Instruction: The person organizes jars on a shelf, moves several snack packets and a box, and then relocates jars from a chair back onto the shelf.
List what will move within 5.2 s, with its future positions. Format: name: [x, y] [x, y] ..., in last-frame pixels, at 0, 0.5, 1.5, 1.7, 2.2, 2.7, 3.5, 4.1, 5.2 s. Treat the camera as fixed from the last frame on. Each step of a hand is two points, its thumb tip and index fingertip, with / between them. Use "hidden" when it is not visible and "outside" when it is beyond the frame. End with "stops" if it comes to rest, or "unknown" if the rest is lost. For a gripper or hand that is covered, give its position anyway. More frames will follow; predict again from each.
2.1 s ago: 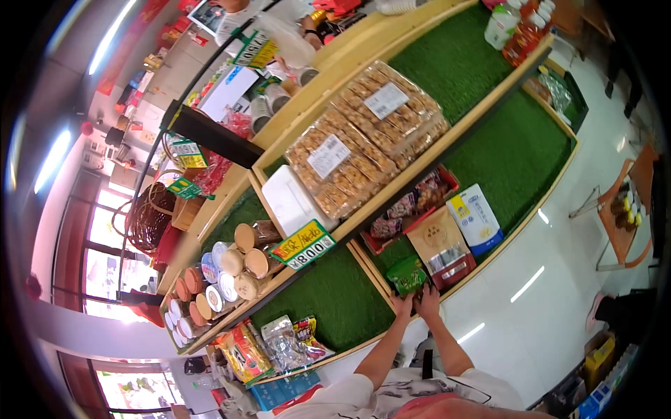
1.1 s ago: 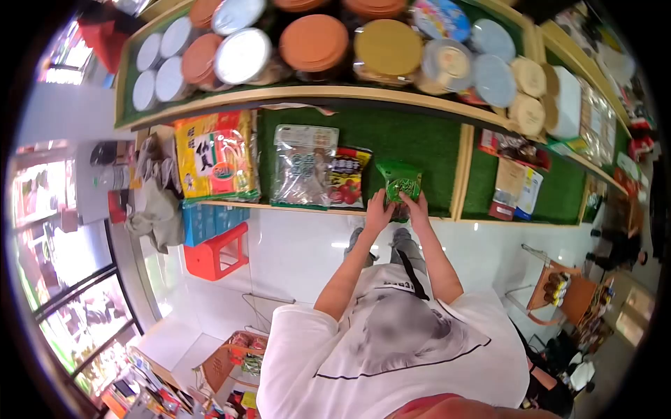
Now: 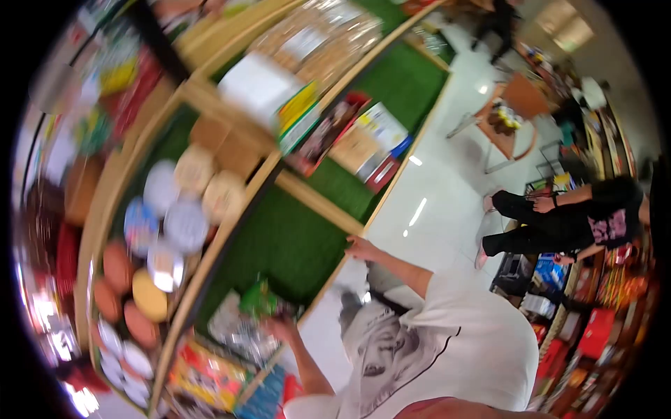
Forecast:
brown paper pouch with red trim: [360, 155] [360, 155] [362, 194] [337, 215] [284, 270] [280, 267] [289, 250] stops
white and blue pouch: [385, 129] [385, 129] [385, 129] [385, 129] [385, 129] [385, 129] [381, 128] [372, 152] [284, 271]
left hand: [282, 313]/[261, 314] [380, 193]/[373, 183] [356, 212]/[344, 212] [338, 239]/[327, 241] [295, 290]/[279, 292] [318, 284]/[295, 284] [388, 156]/[379, 154] [377, 162]/[368, 160] [296, 292]/[279, 293]
right hand: [346, 252]/[347, 239] [393, 158]/[398, 152] [374, 203]/[373, 200] [354, 227]/[353, 221] [300, 279]/[297, 271] [306, 279]/[302, 275] [402, 133]/[407, 123] [391, 158]/[395, 153] [300, 277]/[297, 265]

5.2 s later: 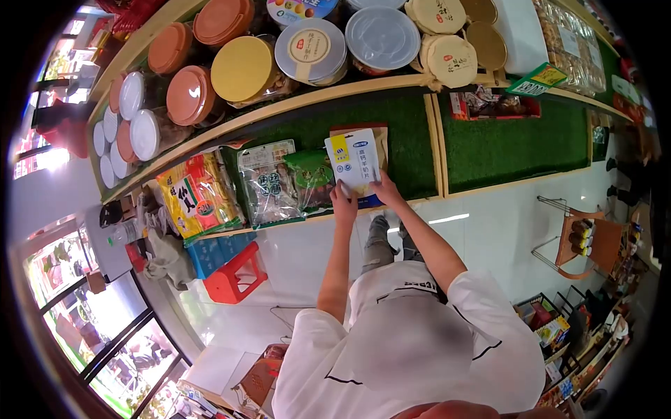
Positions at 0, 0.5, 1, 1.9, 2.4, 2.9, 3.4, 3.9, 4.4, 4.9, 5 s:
white and blue pouch: [354, 164] [361, 165] [370, 170] [379, 165] stops
left hand: [354, 193]/[339, 180] [375, 204]/[367, 184] [382, 201]/[369, 185] [516, 210]/[519, 197] [510, 188]/[502, 181] [507, 186]/[501, 180] [544, 202]/[539, 200] [567, 215]/[564, 212] [574, 202]/[569, 199] [588, 229]/[584, 226] [588, 234]/[585, 231]
right hand: [369, 183]/[375, 171] [404, 228]/[411, 215] [466, 245]/[465, 241] [507, 282]/[503, 280] [527, 260]/[522, 260] [530, 265]/[526, 266] [551, 267]/[547, 266] [548, 276]/[543, 275] [578, 255]/[574, 254] [581, 252]/[578, 251] [585, 253]/[581, 253]

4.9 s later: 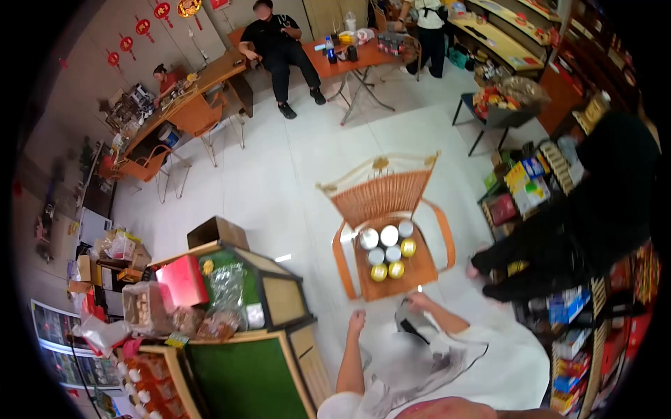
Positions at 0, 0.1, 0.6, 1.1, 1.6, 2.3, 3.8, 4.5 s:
yellow-lidded jar: [395, 270] [395, 270] [396, 271] [397, 272] [404, 278] [381, 348] outside outside
left hand: [364, 313]/[363, 314] [372, 297]/[371, 298] [383, 268]/[367, 269] [391, 269]/[388, 271] [405, 277]/[398, 281] [384, 356]/[370, 355] outside outside
right hand: [404, 299]/[405, 302] [407, 282]/[408, 286] [388, 260]/[392, 261] [385, 263]/[392, 267] [399, 275]/[399, 276] [372, 347]/[372, 352] outside outside

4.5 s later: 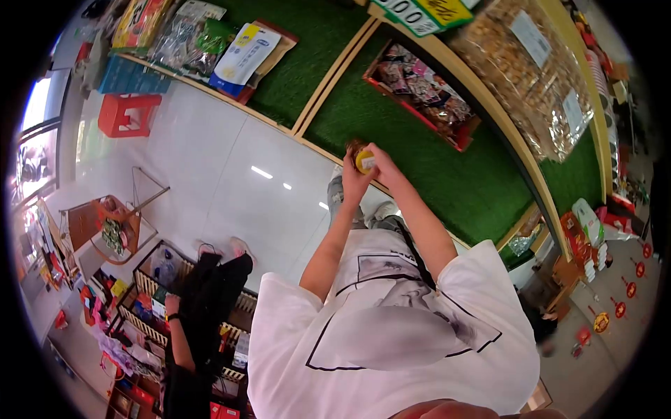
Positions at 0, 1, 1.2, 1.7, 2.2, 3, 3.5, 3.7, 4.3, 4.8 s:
yellow-lidded jar: [362, 157] [358, 125] [346, 126] [339, 148] [327, 144] [442, 224] [483, 262] [491, 262] [501, 267] [498, 264]
left hand: [377, 167]/[353, 150] [350, 143]/[341, 116] [344, 140]/[336, 118] [341, 140]/[331, 138] [338, 139]/[325, 132] [442, 238]/[451, 229] [480, 272]/[489, 265] [490, 272]/[497, 266] [503, 276]/[507, 271] [505, 270]/[505, 257]
right hand: [368, 147]/[363, 151] [371, 115]/[365, 118] [358, 123]/[356, 123] [348, 155]/[350, 139] [335, 162]/[340, 142] [454, 236]/[445, 226] [491, 278]/[485, 266] [498, 273]/[493, 265] [506, 273]/[504, 266] [504, 277]/[501, 270]

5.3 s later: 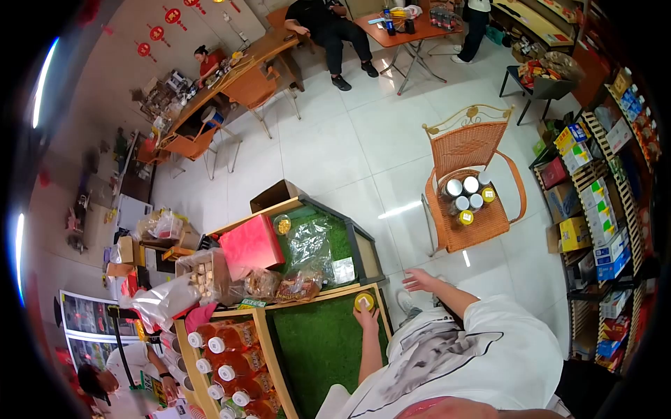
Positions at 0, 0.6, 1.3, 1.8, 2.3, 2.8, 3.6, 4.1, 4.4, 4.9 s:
yellow-lidded jar: [465, 218] [465, 218] [465, 218] [464, 250] [398, 334] [370, 323] stops
left hand: [363, 300]/[356, 304] [371, 294]/[362, 302] [471, 213]/[463, 209] [461, 249]/[457, 246] [399, 340]/[395, 341] [360, 329]/[363, 320] [359, 329]/[363, 325] [418, 308]/[418, 306] [451, 269]/[450, 274] [491, 197]/[486, 196]
right hand: [407, 271]/[404, 273] [480, 225]/[478, 230] [461, 210]/[464, 215] [460, 249]/[466, 245] [404, 343]/[402, 325] [360, 330]/[381, 315] [447, 304]/[450, 301] [467, 270]/[468, 272] [475, 235]/[474, 238] [486, 183]/[486, 189]

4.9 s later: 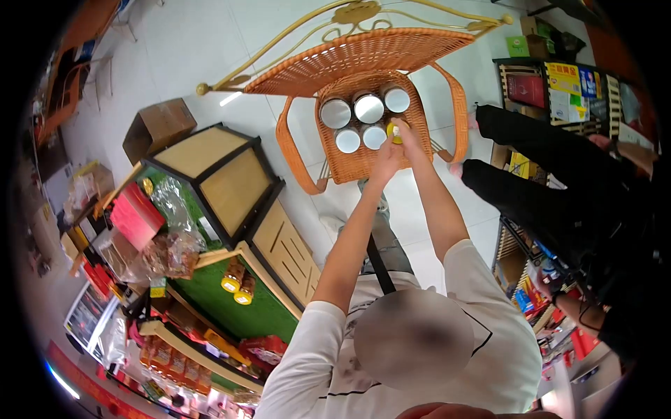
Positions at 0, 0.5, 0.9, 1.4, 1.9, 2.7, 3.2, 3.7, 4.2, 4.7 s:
yellow-lidded jar: [396, 132] [394, 187] [320, 260] [258, 322] [253, 307] stops
silver-lidded jar: [374, 137] [374, 137] [374, 137] [374, 137] [374, 137] [374, 137] [374, 137] [373, 140] [370, 136] [380, 180]
left hand: [398, 149]/[392, 136] [389, 193]/[379, 185] [318, 273]/[314, 265] [260, 333]/[250, 332] [254, 321]/[243, 314] [292, 287]/[282, 281] [337, 216]/[332, 206] [353, 149]/[336, 136] [367, 140]/[376, 138] [372, 169]/[386, 167]
right hand: [397, 117]/[396, 121] [400, 176]/[390, 179] [318, 265]/[317, 264] [255, 330]/[257, 327] [253, 321]/[256, 312] [389, 246]/[391, 237] [369, 155]/[376, 146] [369, 141]/[381, 128] [363, 127]/[381, 123] [371, 169]/[379, 165]

